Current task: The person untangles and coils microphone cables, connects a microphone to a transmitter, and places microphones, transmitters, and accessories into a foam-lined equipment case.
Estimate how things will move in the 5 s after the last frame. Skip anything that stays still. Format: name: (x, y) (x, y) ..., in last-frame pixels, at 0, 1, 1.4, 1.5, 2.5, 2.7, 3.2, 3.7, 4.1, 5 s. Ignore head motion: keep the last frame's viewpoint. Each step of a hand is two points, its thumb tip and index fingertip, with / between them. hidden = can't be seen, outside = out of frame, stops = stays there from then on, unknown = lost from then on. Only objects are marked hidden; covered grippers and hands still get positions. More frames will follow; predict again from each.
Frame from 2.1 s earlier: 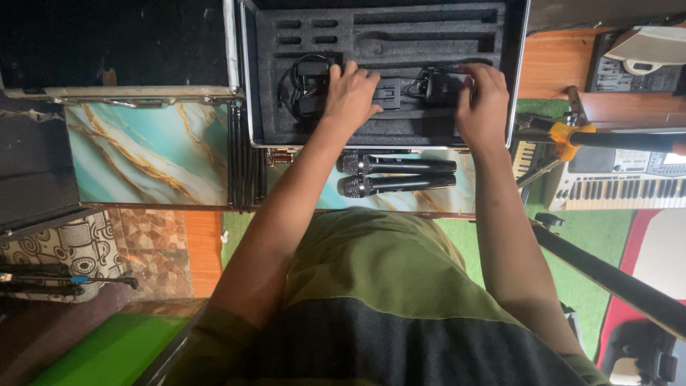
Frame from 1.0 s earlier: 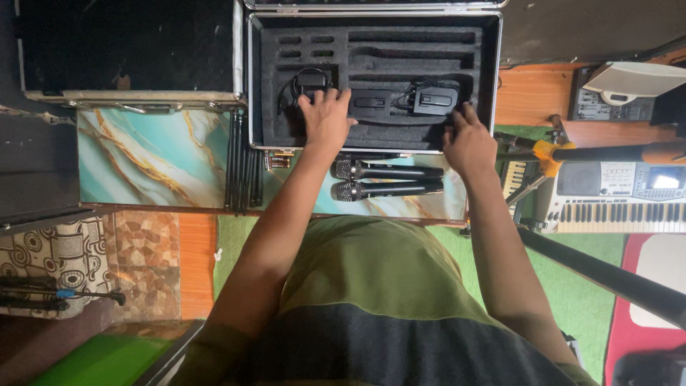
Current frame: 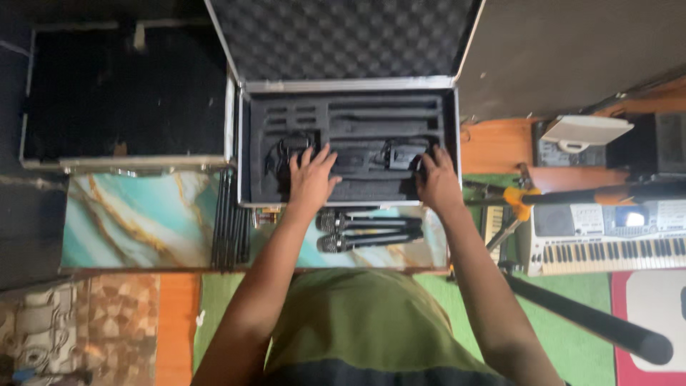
black and gold AA battery: (267, 217) (267, 217) (267, 217) (267, 217) (267, 217) (267, 217) (282, 214) (267, 227) (244, 210) (279, 113)
black and gold AA battery: (267, 222) (267, 222) (267, 222) (267, 222) (267, 222) (281, 222) (291, 229) (292, 237) (309, 215) (315, 122)
left hand: (337, 180)/(334, 153) (202, 282)/(189, 259) (119, 337)/(106, 317) (107, 341)/(95, 321) (252, 239)/(247, 220) (254, 240)/(249, 220) (257, 232)/(253, 224) (237, 245)/(239, 234) (201, 233)/(206, 218) (256, 109)/(261, 101)
right hand: (418, 174)/(423, 156) (348, 263)/(349, 239) (270, 303)/(271, 278) (253, 308)/(252, 284) (271, 242)/(270, 232) (273, 236)/(274, 230) (276, 240)/(281, 236) (274, 251)/(277, 240) (283, 234)/(288, 208) (296, 121)/(294, 112)

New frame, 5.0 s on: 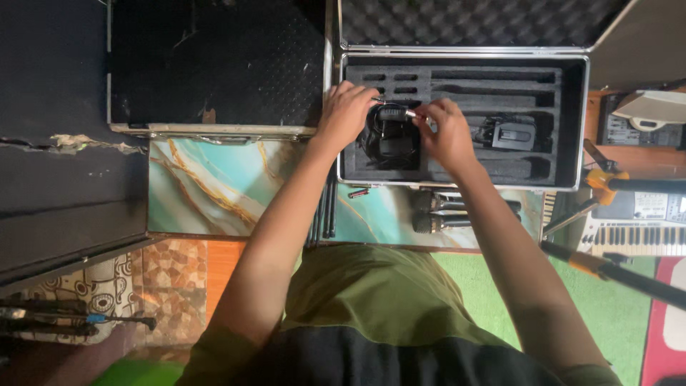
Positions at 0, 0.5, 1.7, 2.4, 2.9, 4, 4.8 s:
black and gold AA battery: (418, 116) (411, 86) hidden hidden hidden hidden hidden
left hand: (372, 102)/(377, 93) (379, 84)/(379, 79) (369, 99)/(374, 82) (368, 99)/(367, 84) (371, 99)/(367, 94) (370, 107)/(369, 111) (389, 110)/(385, 96)
right hand: (417, 120)/(417, 110) (413, 89)/(408, 80) (401, 103)/(407, 83) (402, 102)/(410, 84) (400, 103)/(408, 88) (400, 106)/(410, 91) (387, 108)/(404, 87)

